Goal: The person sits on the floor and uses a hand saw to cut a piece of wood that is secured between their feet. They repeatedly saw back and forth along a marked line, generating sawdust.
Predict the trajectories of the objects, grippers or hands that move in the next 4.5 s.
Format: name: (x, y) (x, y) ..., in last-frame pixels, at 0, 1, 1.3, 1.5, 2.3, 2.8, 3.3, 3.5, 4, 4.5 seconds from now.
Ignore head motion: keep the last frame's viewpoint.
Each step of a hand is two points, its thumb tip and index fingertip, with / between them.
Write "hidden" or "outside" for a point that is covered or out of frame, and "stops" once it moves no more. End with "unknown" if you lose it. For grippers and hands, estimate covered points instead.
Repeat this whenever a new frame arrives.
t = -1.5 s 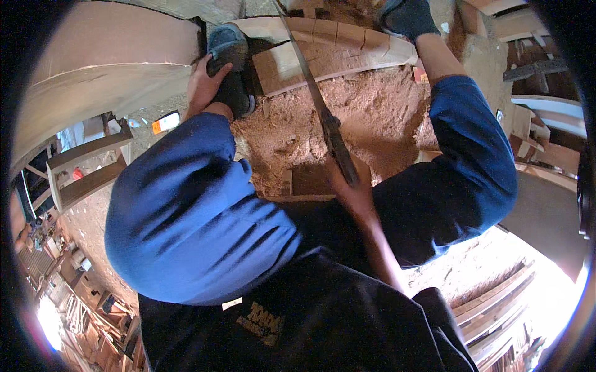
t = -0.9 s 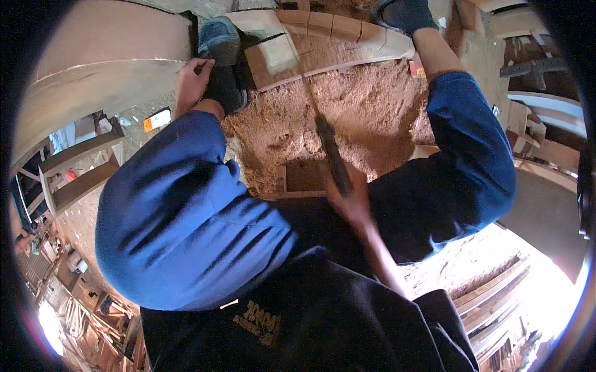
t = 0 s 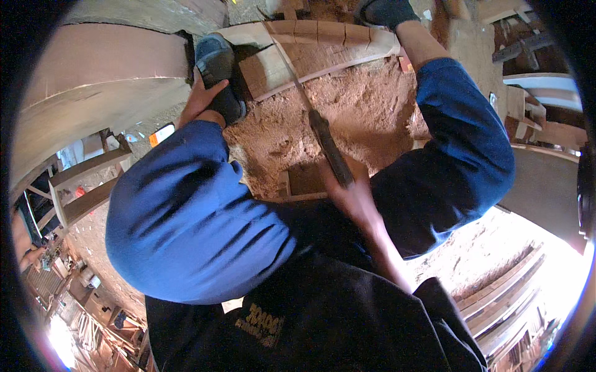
hand saw with dark handle: (311, 110) (319, 118) (325, 130) (310, 101) (326, 93) (319, 104) (321, 131) (311, 105) (315, 118) (324, 120)
left hand: (227, 81)/(200, 66) (230, 89)/(206, 74) (227, 91)/(198, 76) (229, 88)/(216, 72) (229, 91)/(202, 80) (221, 89)/(210, 78) (223, 87)/(212, 79) (223, 89)/(206, 80) (226, 92)/(204, 81) (233, 86)/(199, 78)
right hand: (324, 168)/(328, 171) (333, 173)/(335, 171) (335, 181)/(336, 175) (331, 162)/(333, 158) (335, 150)/(336, 149) (334, 164)/(337, 167) (337, 185)/(340, 189) (327, 159)/(333, 165) (332, 170)/(334, 170) (337, 174)/(339, 170)

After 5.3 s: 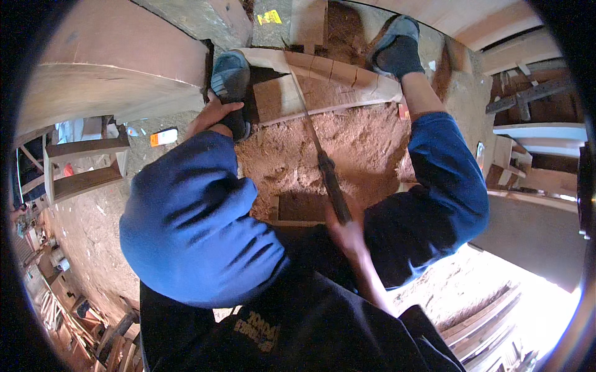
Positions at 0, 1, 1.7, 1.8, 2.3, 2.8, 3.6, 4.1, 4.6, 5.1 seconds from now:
hand saw with dark handle: (319, 149) (313, 139) (317, 145) (309, 149) (332, 152) (340, 156) (340, 159) (334, 138) (339, 132) (336, 143)
left hand: (244, 107)/(214, 89) (244, 104)/(220, 88) (241, 107)/(216, 91) (240, 106)/(215, 90) (233, 107)/(214, 94) (240, 106)/(214, 94) (239, 109)/(215, 100) (238, 104)/(218, 99) (241, 110)/(218, 95) (246, 61)/(247, 43)
right hand: (327, 197)/(330, 194) (325, 201)/(325, 195) (318, 208)/(320, 198) (319, 211)/(320, 203) (345, 204)/(344, 200) (349, 206)/(347, 204) (350, 209)/(348, 208) (343, 194)/(342, 196) (346, 189)/(346, 185) (342, 199)/(342, 196)

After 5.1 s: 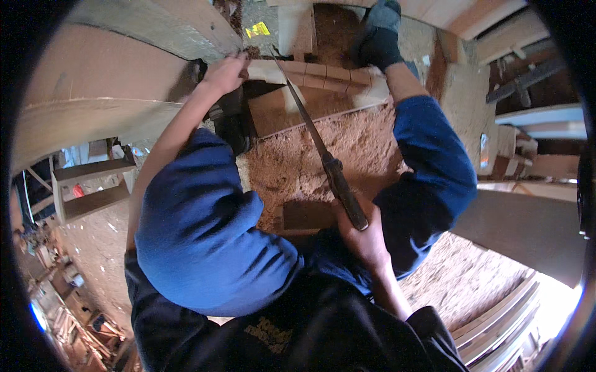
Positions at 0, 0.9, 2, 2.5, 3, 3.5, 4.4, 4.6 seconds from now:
hand saw with dark handle: (323, 152) (314, 152) (307, 148) (307, 152) (311, 163) (305, 140) (312, 161) (307, 142)
left hand: (233, 79)/(231, 61) (238, 82)/(240, 61) (229, 115)/(226, 104) (232, 112)/(227, 104) (229, 112)/(224, 105) (235, 112)/(229, 106) (231, 107)/(225, 101) (229, 110)/(223, 104)
right hand: (334, 206)/(334, 203) (325, 208)/(325, 206) (316, 211)/(317, 201) (317, 207)/(316, 203) (321, 210)/(323, 207) (316, 206)/(317, 205) (323, 208)/(323, 204) (316, 192)/(318, 188)

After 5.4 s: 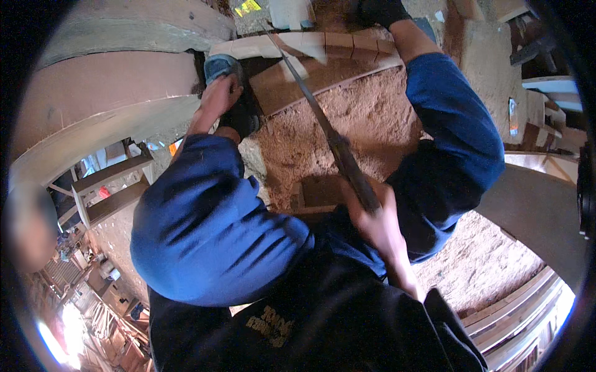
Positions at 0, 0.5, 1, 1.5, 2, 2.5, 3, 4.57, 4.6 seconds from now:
hand saw with dark handle: (329, 130) (340, 139) (332, 125) (338, 130) (342, 154) (326, 127) (340, 129) (335, 133) (335, 134)
left hand: (241, 87)/(232, 85) (239, 87)/(232, 86) (244, 81)/(236, 80) (244, 85)/(237, 79) (240, 98)/(234, 88) (227, 100)/(223, 99) (206, 111)/(204, 108) (224, 127)/(221, 113) (224, 127)/(221, 114)
right hand: (342, 188)/(345, 182) (357, 197)/(361, 192) (358, 186)/(357, 185) (356, 186)/(357, 183) (354, 209)/(354, 206) (345, 191)/(346, 188) (357, 183)/(360, 189) (340, 203)/(348, 193) (338, 198)/(346, 189)

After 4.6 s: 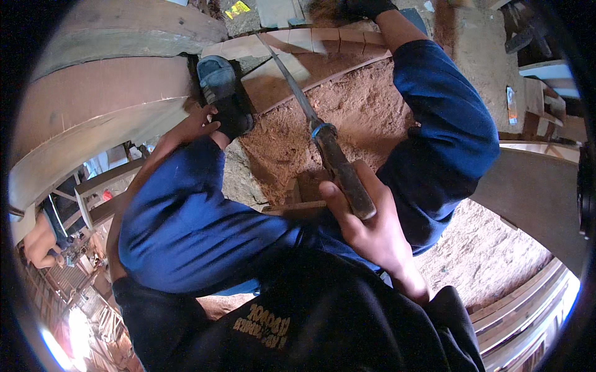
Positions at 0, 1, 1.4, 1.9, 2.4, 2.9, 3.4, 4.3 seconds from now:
hand saw with dark handle: (314, 119) (320, 123) (326, 130) (325, 129) (314, 112) (313, 128) (316, 138) (308, 106)
left hand: (217, 124)/(215, 111) (208, 120)/(202, 114) (207, 121)/(201, 115) (207, 124)/(207, 121) (206, 119)/(207, 115) (205, 119)/(206, 116) (205, 122)/(206, 116) (218, 117)/(215, 111)
right hand: (319, 182)/(329, 174) (336, 180)/(341, 182) (341, 190)/(344, 189) (343, 192)/(343, 188) (333, 172)/(335, 170) (327, 189)/(332, 185) (335, 198)/(334, 180) (330, 171)/(337, 175)

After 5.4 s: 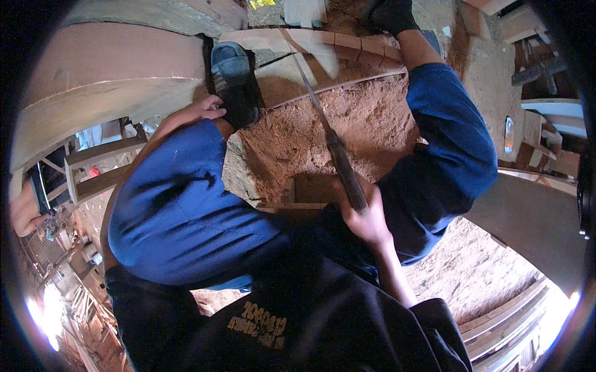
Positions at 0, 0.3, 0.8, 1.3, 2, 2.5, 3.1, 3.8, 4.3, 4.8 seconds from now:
hand saw with dark handle: (328, 128) (337, 144) (333, 124) (326, 121) (330, 119) (332, 124) (343, 138) (336, 136) (335, 145) (324, 122)
right hand: (339, 191)/(341, 189) (344, 203)/(345, 196) (343, 181)/(345, 182) (337, 183)/(341, 183) (341, 183)/(345, 187) (348, 180)/(348, 183) (356, 198)/(357, 200) (347, 190)/(350, 193) (340, 202)/(340, 199) (335, 179)/(336, 180)

